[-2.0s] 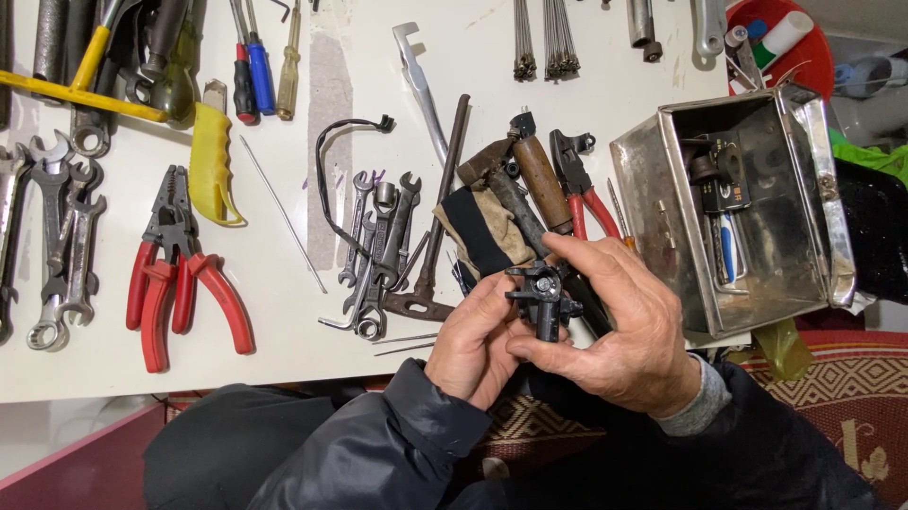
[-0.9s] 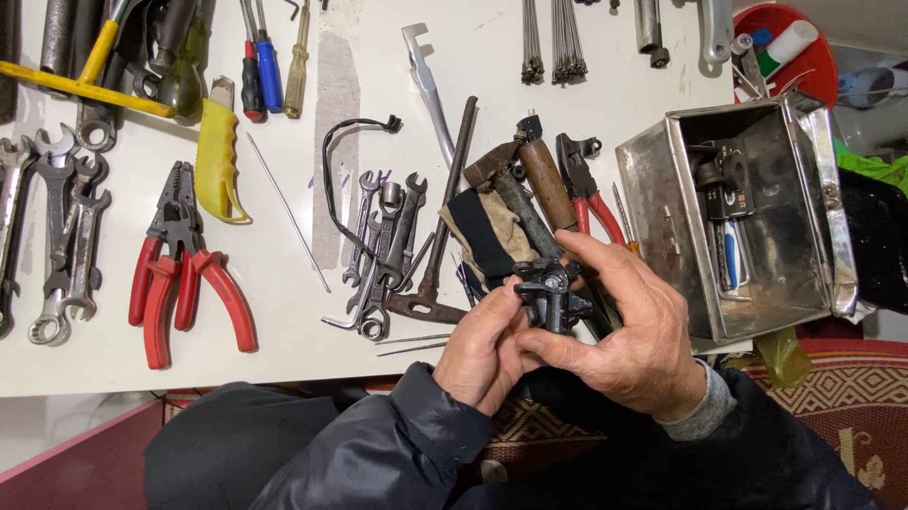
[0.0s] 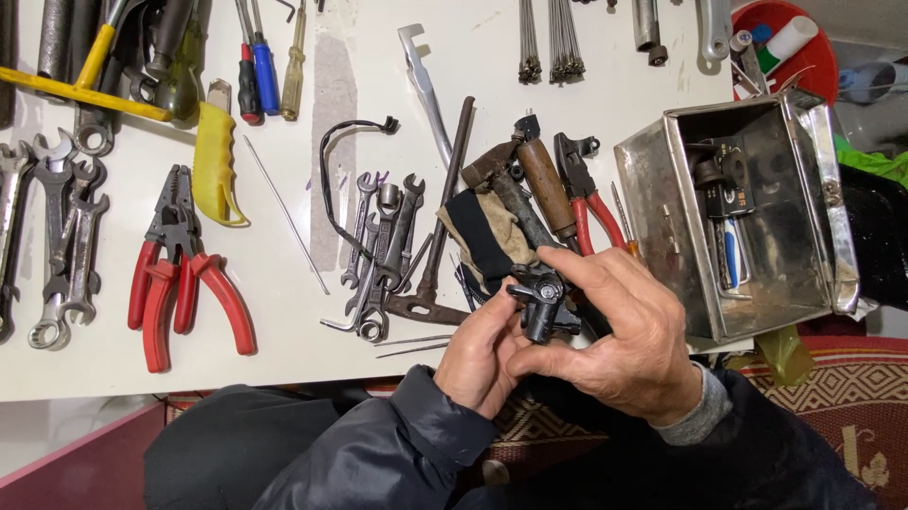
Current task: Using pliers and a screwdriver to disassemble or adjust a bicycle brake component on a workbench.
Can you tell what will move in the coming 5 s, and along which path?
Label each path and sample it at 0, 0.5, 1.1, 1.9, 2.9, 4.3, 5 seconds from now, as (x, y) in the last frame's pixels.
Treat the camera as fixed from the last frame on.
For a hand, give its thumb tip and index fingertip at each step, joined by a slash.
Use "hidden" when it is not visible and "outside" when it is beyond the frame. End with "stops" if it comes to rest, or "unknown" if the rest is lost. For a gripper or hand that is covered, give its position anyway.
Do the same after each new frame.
black brake component: (543, 300) (536, 308) stops
right hand: (506, 371)/(547, 251) (497, 361)/(545, 263) (492, 367)/(545, 265) (493, 370)/(547, 264) stops

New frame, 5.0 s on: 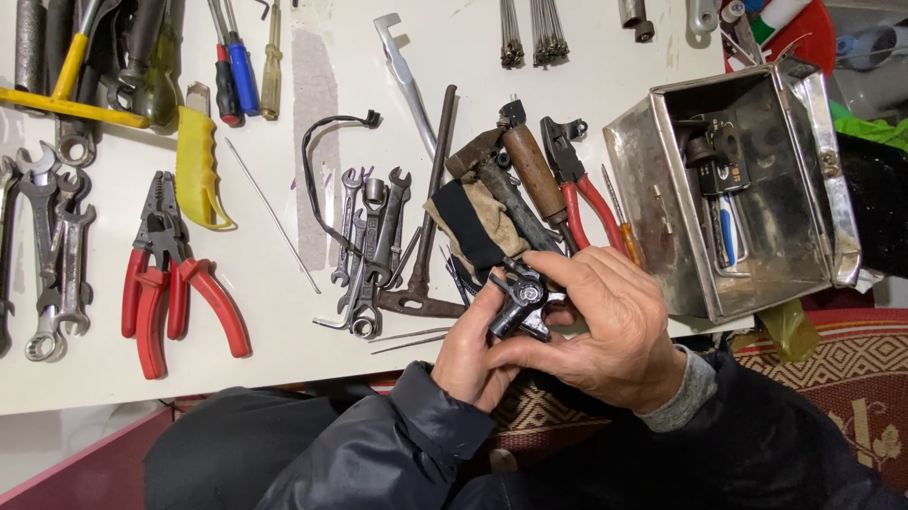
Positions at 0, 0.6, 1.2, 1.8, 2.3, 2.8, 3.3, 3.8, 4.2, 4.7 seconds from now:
black brake component: (521, 302) (530, 295) (531, 294) (531, 295) (520, 300) (496, 305) (341, 301) (386, 285) (413, 278) (448, 283)
left hand: (494, 278)/(544, 266) (495, 280)/(548, 270) (495, 278)/(547, 267) (494, 281)/(547, 269) (495, 287)/(533, 256) (499, 284)/(512, 260) (316, 285)/(337, 253) (363, 266)/(380, 234) (395, 260)/(410, 229) (440, 274)/(452, 233)
right hand: (490, 364)/(531, 258) (505, 355)/(525, 247) (505, 349)/(525, 247) (506, 353)/(532, 250) (500, 363)/(514, 261) (497, 357)/(504, 259) (593, 279)/(583, 268) (609, 309)/(616, 292) (575, 302)/(586, 292) (626, 271)/(632, 251)

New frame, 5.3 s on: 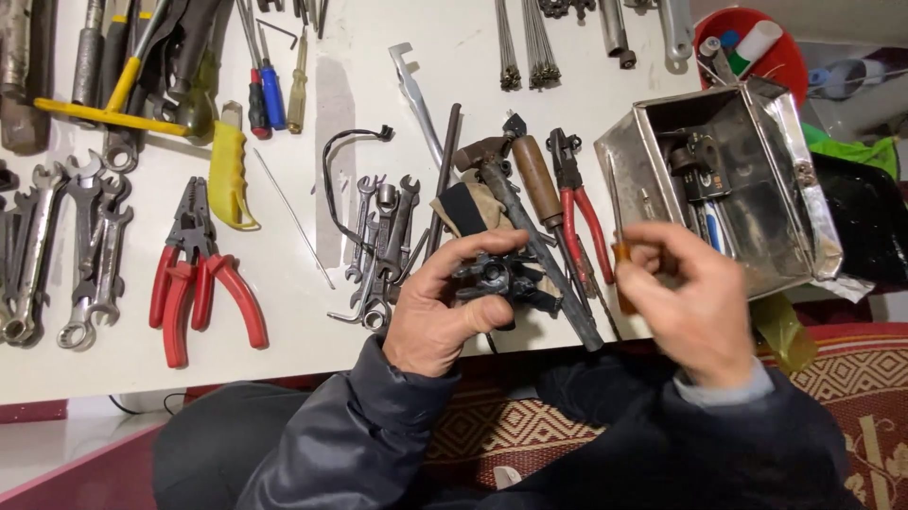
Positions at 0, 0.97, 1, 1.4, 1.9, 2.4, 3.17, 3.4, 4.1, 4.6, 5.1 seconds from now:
black brake component: (497, 279) (509, 313) (509, 312) (516, 326) (514, 323) (517, 335) (517, 336) (517, 335) (511, 333) (508, 324) (502, 313)
small orange-handled screwdriver: (620, 241) (588, 332) (589, 331) (569, 344) (565, 346) (569, 357) (569, 364) (566, 366) (558, 366) (551, 344) (550, 331)
left hand: (513, 311)/(506, 238) (540, 340)/(551, 299) (541, 338)/(551, 299) (562, 350)/(543, 320) (561, 350)/(543, 319) (565, 362)/(546, 344) (564, 363)/(541, 344) (561, 363)/(539, 341) (555, 364)/(541, 339) (550, 351)/(537, 331) (547, 336)/(537, 317)
right hand: (625, 272)/(620, 237) (623, 348)/(598, 328) (620, 347)/(596, 327) (593, 362)/(584, 340) (588, 370)/(580, 346) (594, 374)/(582, 355) (580, 377)/(566, 369) (574, 378)/(550, 376) (571, 378)/(546, 371) (562, 359)/(538, 354) (556, 349)/(539, 307)

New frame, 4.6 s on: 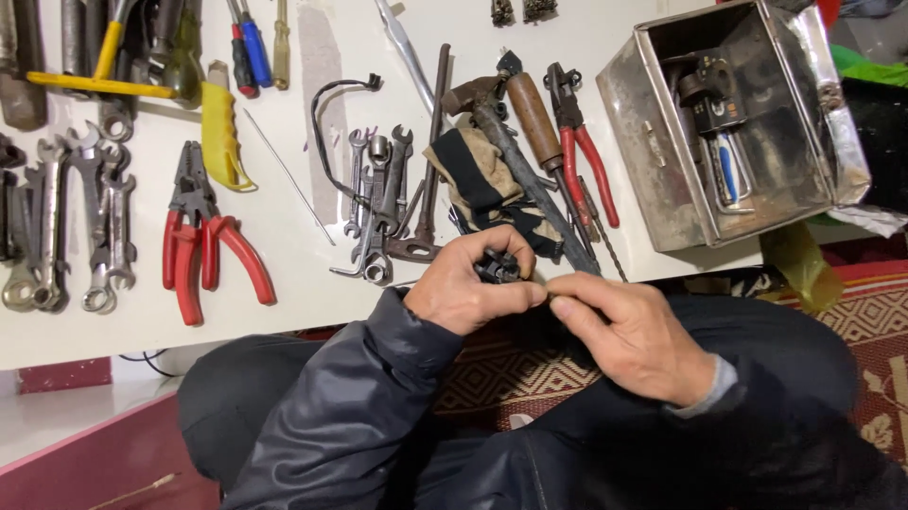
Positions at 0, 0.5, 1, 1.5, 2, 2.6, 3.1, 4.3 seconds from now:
black brake component: (498, 268) (492, 258) (485, 258) (450, 253) (392, 261) (385, 267) (342, 265) (325, 305)
small orange-handled screwdriver: (545, 288) (541, 275) (516, 276) (490, 278) (463, 279) (482, 231) (382, 169) (370, 150)
small metal circlip: hidden hidden hidden hidden (420, 237) (406, 228) hidden (227, 221)
left hand: (541, 292)/(528, 274) (538, 278)/(528, 260) (537, 282)/(522, 247) (489, 280)/(473, 225) (432, 251)/(432, 231) (402, 234)/(407, 223) (377, 238)/(373, 227) (352, 296)/(350, 282)
right hand: (554, 300)/(531, 297) (549, 291)/(529, 249) (527, 283)/(491, 237) (503, 238)/(470, 199) (466, 243)/(433, 206) (466, 242)/(449, 213) (368, 203)/(377, 208) (385, 163)/(403, 164)

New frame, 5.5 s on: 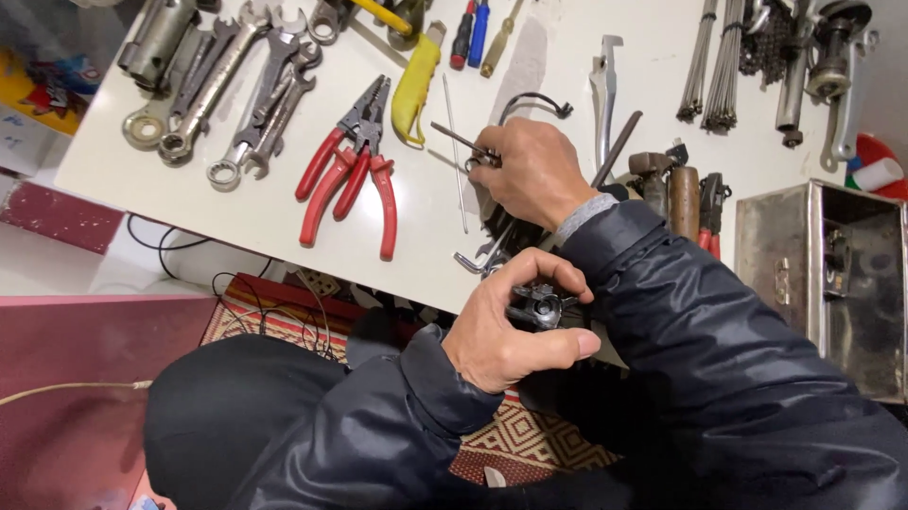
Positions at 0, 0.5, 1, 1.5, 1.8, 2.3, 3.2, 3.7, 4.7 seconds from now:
black brake component: (536, 306) (550, 288) (554, 289) (571, 278) (585, 282) (626, 289) (631, 301) (649, 312) (674, 339)
small orange-handled screwdriver: (465, 143) (698, 203) (700, 241) (721, 283) hidden hidden hidden hidden hidden
left hand: (594, 345)/(577, 289) (573, 283)/(553, 229) (557, 256)/(551, 255) (547, 241)/(554, 242) (556, 254)/(560, 251) (672, 356)/(625, 235) (683, 366)/(649, 261) (669, 339)/(664, 277) (669, 359)/(681, 305)
right hand: (476, 169)/(480, 153) (684, 226)/(692, 207) (690, 262)/(695, 242) (607, 328)/(616, 268) (633, 310)/(633, 268) (669, 283)/(640, 257) (657, 280)/(631, 256) (683, 310)/(686, 263) (684, 346)/(694, 308)

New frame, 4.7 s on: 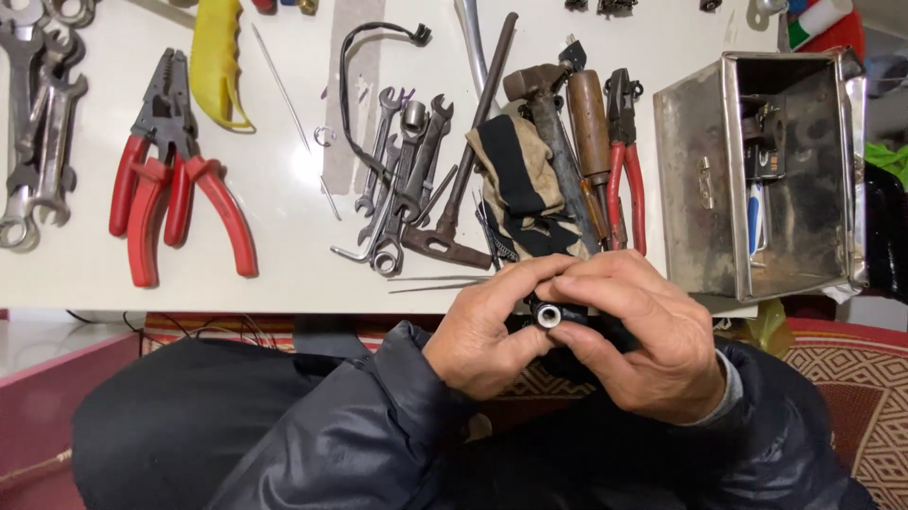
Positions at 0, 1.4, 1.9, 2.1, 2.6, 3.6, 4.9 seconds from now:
black brake component: (553, 312) (570, 364) (565, 373) (561, 370) (564, 367) (550, 357) (544, 348)
beige and black striped rag: (525, 184) (525, 184) (522, 191) (550, 193) (621, 148) (607, 150) (607, 150)
left hand: (560, 329)/(568, 261) (622, 384)/(603, 383) (616, 396)/(600, 392) (611, 389)/(593, 388) (616, 388)/(596, 382) (607, 378)/(587, 367) (607, 396)/(578, 357)
right hand: (553, 326)/(558, 280) (576, 250)/(591, 223) (554, 231)/(561, 221) (609, 198)/(613, 190) (726, 157)/(734, 148) (542, 224)/(558, 222) (604, 239)/(588, 244)

